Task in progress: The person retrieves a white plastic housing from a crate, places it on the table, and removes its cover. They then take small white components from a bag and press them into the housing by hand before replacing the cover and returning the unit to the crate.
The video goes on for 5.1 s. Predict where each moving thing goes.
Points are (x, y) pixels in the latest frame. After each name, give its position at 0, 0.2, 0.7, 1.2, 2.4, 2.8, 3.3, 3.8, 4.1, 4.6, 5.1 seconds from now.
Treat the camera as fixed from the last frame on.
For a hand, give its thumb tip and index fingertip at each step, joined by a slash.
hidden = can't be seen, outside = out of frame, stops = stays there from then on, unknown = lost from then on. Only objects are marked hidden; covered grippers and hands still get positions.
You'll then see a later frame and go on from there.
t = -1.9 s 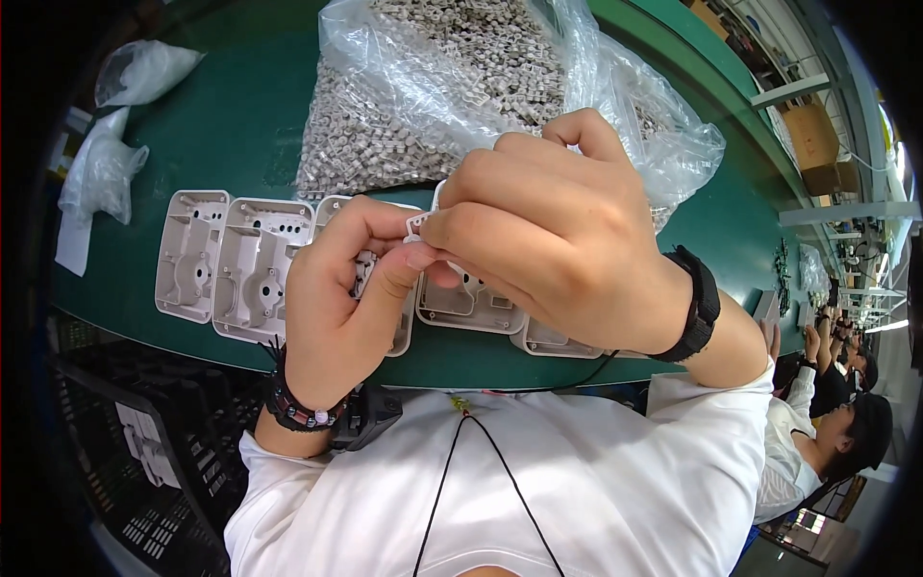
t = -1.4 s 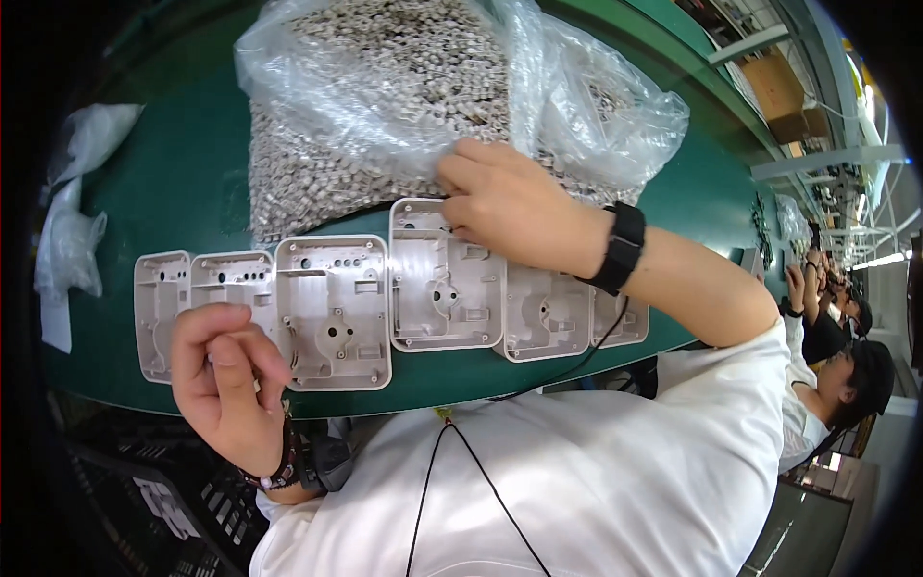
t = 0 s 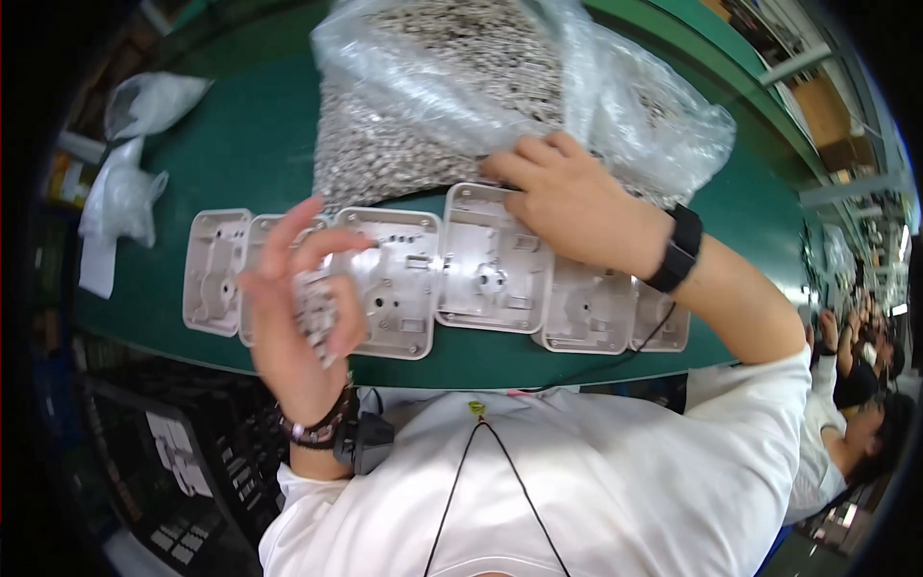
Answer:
handful of small white components: (314, 310) (360, 306) hidden hidden (261, 324) (278, 333) (267, 328) (256, 324) (254, 319) (229, 336) (208, 352)
left hand: (221, 280)/(312, 205) (260, 260)/(374, 201) (338, 276)/(371, 245) (336, 280)/(349, 290) (197, 287)/(261, 240) (202, 292)/(293, 229) (257, 287)/(299, 259) (304, 296)/(281, 283) (284, 284)/(270, 273) (187, 308)/(192, 295) (153, 345)/(182, 297)
right hand: (528, 219)/(513, 211) (442, 268)/(402, 245) (367, 262)/(361, 244) (363, 266)/(356, 249) (409, 225)/(386, 222) (306, 323)/(286, 286) (318, 279)/(288, 279) (322, 284)/(309, 280) (312, 277)/(309, 264) (315, 226)/(310, 217) (292, 230)/(283, 223)

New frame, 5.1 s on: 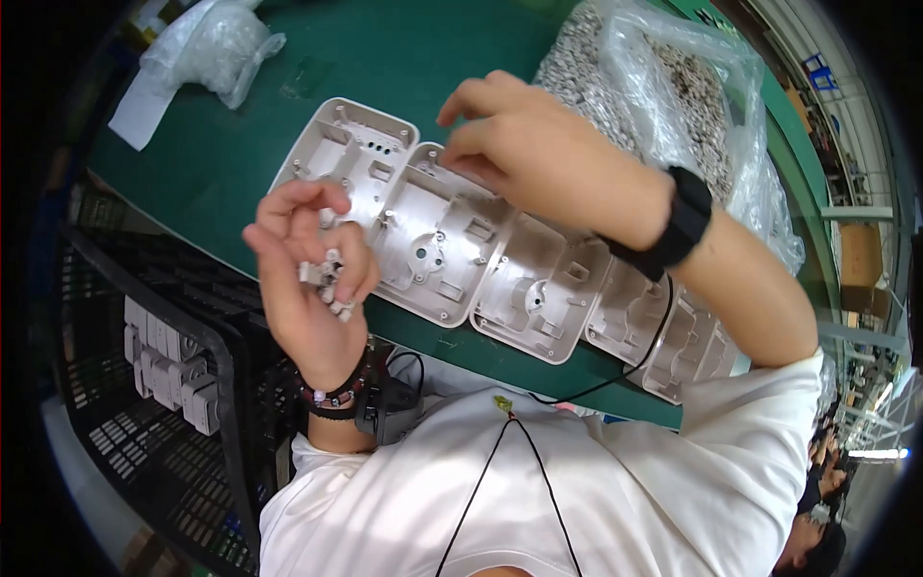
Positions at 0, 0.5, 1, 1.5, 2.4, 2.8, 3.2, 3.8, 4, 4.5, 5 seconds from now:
handful of small white components: (327, 280) (377, 286) hidden hidden (294, 311) hidden hidden hidden hidden hidden hidden
small white component: hidden (387, 253) (367, 224) (376, 138) hidden hidden hidden hidden hidden hidden hidden
small white plastic button: hidden hidden hidden hidden hidden hidden hidden hidden hidden (721, 405) (732, 356)
left hand: (232, 237)/(310, 189) (303, 229)/(375, 188) (359, 233)/(366, 221) (275, 236)/(271, 227) (169, 237)/(248, 212) (743, 91)/(717, 80) (722, 124)/(716, 109) (732, 291)/(744, 311) (701, 359)/(706, 353) (700, 385)/(697, 382) (709, 372)/(706, 358)
right hand: (473, 177)/(463, 164) (405, 275)/(413, 236) (405, 226)/(403, 212) (394, 126)/(394, 118) (466, 144)/(457, 128) (761, 193)/(760, 187) (717, 187)/(712, 174) (708, 348)/(721, 327) (682, 385)/(699, 376) (735, 416)/(738, 408) (731, 357)/(735, 348)

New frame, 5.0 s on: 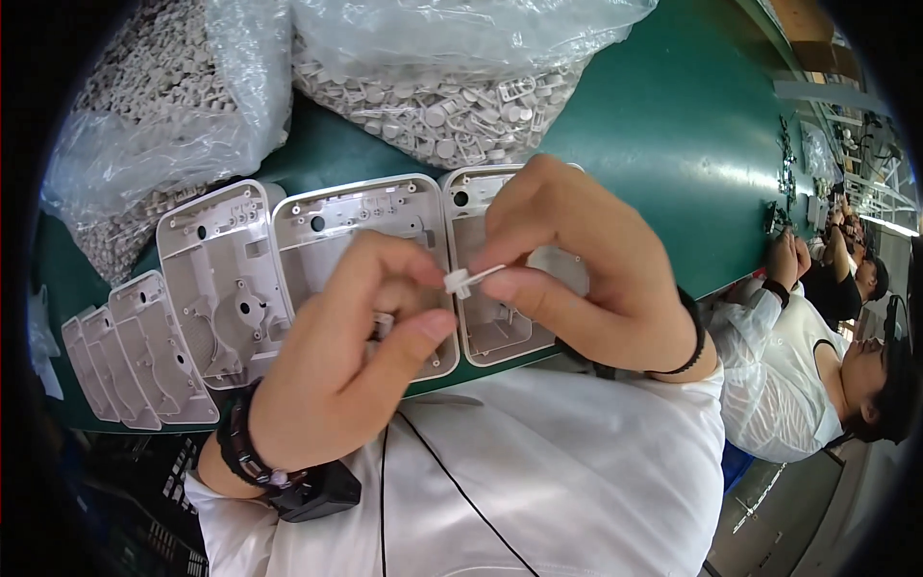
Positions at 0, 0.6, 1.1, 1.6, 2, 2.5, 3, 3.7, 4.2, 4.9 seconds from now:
small white plastic button: (464, 281) (525, 311) (497, 188) (463, 198) (456, 203) hidden hidden hidden hidden hidden
left hand: (447, 327)/(442, 290) (507, 354)/(487, 330) (445, 365)/(450, 325) (434, 372)/(449, 321) (401, 404)/(405, 349) (387, 442)/(392, 397) (380, 447)/(377, 407) (389, 440)/(385, 398) (360, 483)/(345, 438) (259, 395)/(251, 362)
right hand: (499, 264)/(492, 243) (535, 332)/(532, 291) (551, 211)/(537, 188) (544, 227)/(522, 202) (542, 364)/(522, 332) (556, 356)/(548, 342) (560, 327)/(533, 315) (554, 344)/(558, 330) (384, 458)/(363, 448) (209, 254)/(207, 235)

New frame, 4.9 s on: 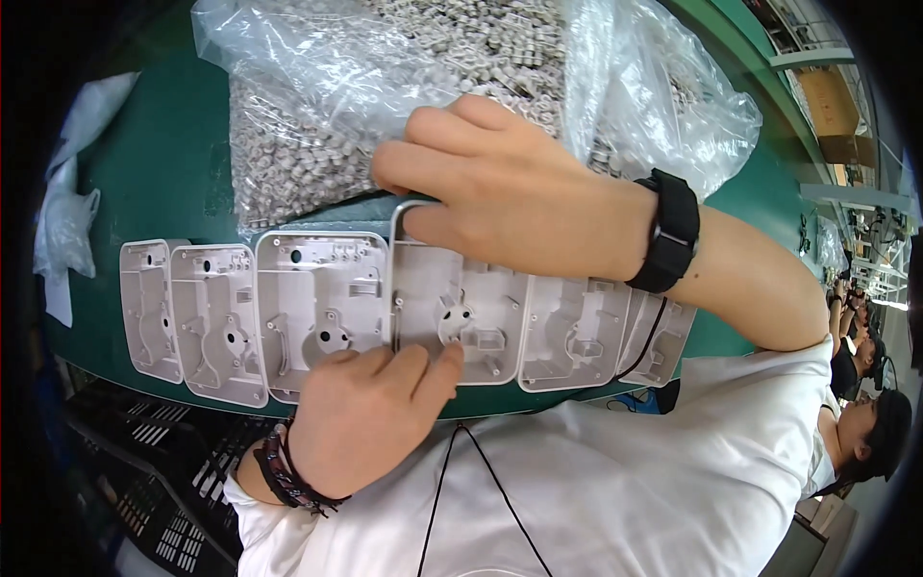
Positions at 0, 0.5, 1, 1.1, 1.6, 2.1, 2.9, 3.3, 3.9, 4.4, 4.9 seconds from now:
white plastic housing: (459, 296) (459, 296) (459, 296) (459, 296) (459, 296) (459, 296) (459, 296) (459, 296) (459, 296) (449, 292) (516, 322)
white plastic housing: (574, 326) (574, 326) (574, 326) (574, 326) (574, 326) (574, 326) (574, 326) (574, 326) (574, 326) (578, 316) (620, 310)
white plastic housing: (656, 339) (656, 339) (656, 339) (656, 339) (656, 339) (656, 339) (656, 339) (656, 339) (656, 339) (667, 303) (703, 320)
handful of white plastic buttons: hidden hidden (363, 364) (380, 367) (461, 377) hidden hidden hidden hidden hidden hidden
small white plastic button: hidden hidden hidden hidden hidden hidden (572, 381) (560, 320) (545, 253) (545, 253) hidden
left hand: (431, 387)/(438, 353) (430, 395)/(447, 359) (357, 428)/(375, 284) (353, 387)/(383, 254) (438, 328)/(491, 267) (489, 303)/(511, 271) (556, 398)/(541, 372) (494, 386)/(514, 343) (466, 389)/(503, 346) (487, 386)/(505, 361) (534, 420)/(546, 408)
right hand: (452, 242)/(455, 225) (461, 247)/(458, 242) (412, 380)/(393, 365) (396, 370)/(387, 349) (482, 369)/(505, 355) (509, 388)/(526, 399) (597, 393)/(606, 404) (600, 259)/(605, 249) (635, 280)/(610, 245) (593, 367)/(624, 297) (572, 345)/(648, 282)

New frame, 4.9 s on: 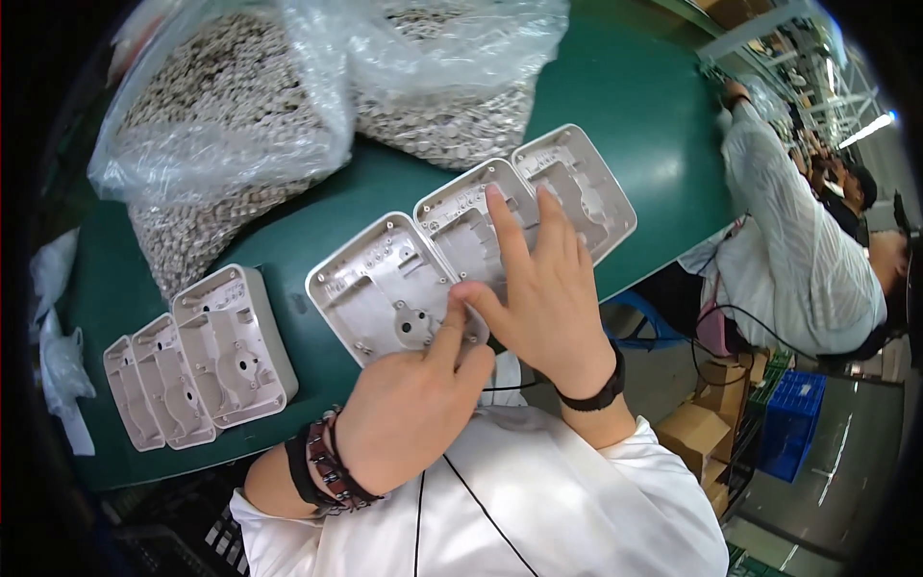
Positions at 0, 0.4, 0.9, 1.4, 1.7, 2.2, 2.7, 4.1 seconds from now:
white plastic housing: (131, 394) (131, 394) (140, 387) (143, 395) (169, 380) (231, 349) stops
white plastic housing: (170, 382) (170, 382) (166, 382) (186, 382) (231, 360) (317, 316) stops
white plastic housing: (231, 346) (231, 346) (237, 337) (258, 345) (321, 322) (426, 261) stops
white plastic housing: (392, 293) (449, 275) (607, 146) (607, 95) stops
white plastic housing: (476, 231) (531, 204) (642, 122) (651, 89) stops
white plastic housing: (577, 192) (611, 162) (672, 104) (680, 86) (680, 86) (680, 86) (680, 86) hidden
small white plastic button: hidden hidden hidden hidden hidden hidden (378, 380) (386, 223)
left hand: (458, 385)/(457, 366) (517, 350)/(528, 324) (107, 367)/(109, 352) (120, 410)/(115, 403) (132, 395)/(129, 375) (158, 381)/(157, 355) (371, 419)/(406, 283) (396, 369)/(386, 321)
right hand: (458, 292)/(499, 191) (514, 256)/(543, 169) (643, 129)/(651, 87) (604, 101)/(619, 62) (442, 348)/(399, 276) (514, 292)/(500, 210) (390, 399)/(395, 375) (420, 223)/(408, 210)

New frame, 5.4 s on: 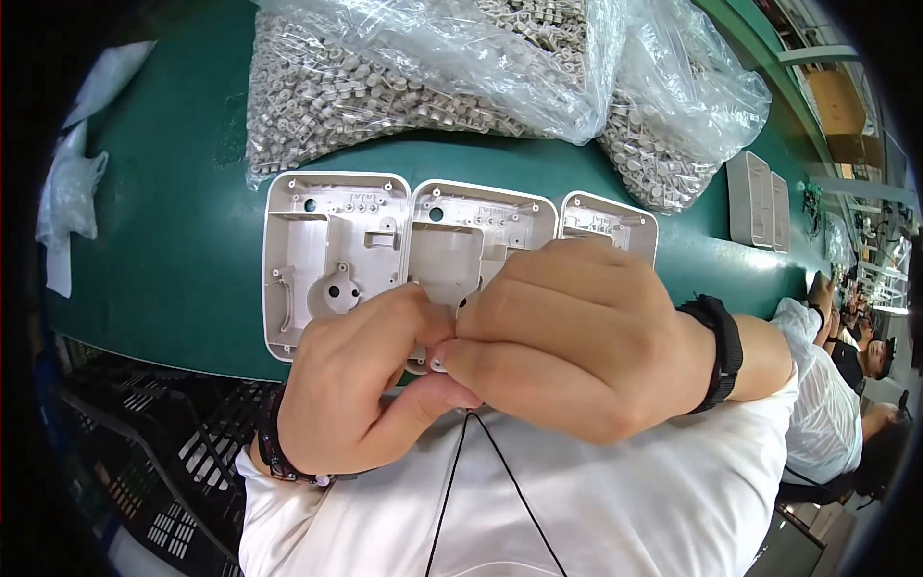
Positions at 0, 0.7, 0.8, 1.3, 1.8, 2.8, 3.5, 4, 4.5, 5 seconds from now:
handful of white plastic buttons: hidden hidden hidden (233, 341) (241, 299) hidden hidden (208, 274) hidden hidden
small white plastic button: hidden hidden hidden hidden hidden (244, 314) (315, 206) (307, 202) hidden hidden
left hand: (496, 404)/(443, 342) (414, 331)/(403, 273) (412, 331)/(405, 272) (188, 284)/(292, 256) (153, 245)/(188, 220) (239, 324)/(260, 261) (313, 286)/(280, 225) (228, 252)/(223, 222) (417, 396)/(467, 335) (287, 316)/(220, 212)
right hand: (485, 364)/(474, 353) (470, 214)/(461, 203) (471, 221)/(456, 206) (400, 257)/(341, 236) (264, 317)/(229, 304) (300, 332)/(278, 312) (352, 218)/(351, 213) (477, 249)/(448, 220) (411, 446)/(379, 414) (751, 73)/(760, 56)

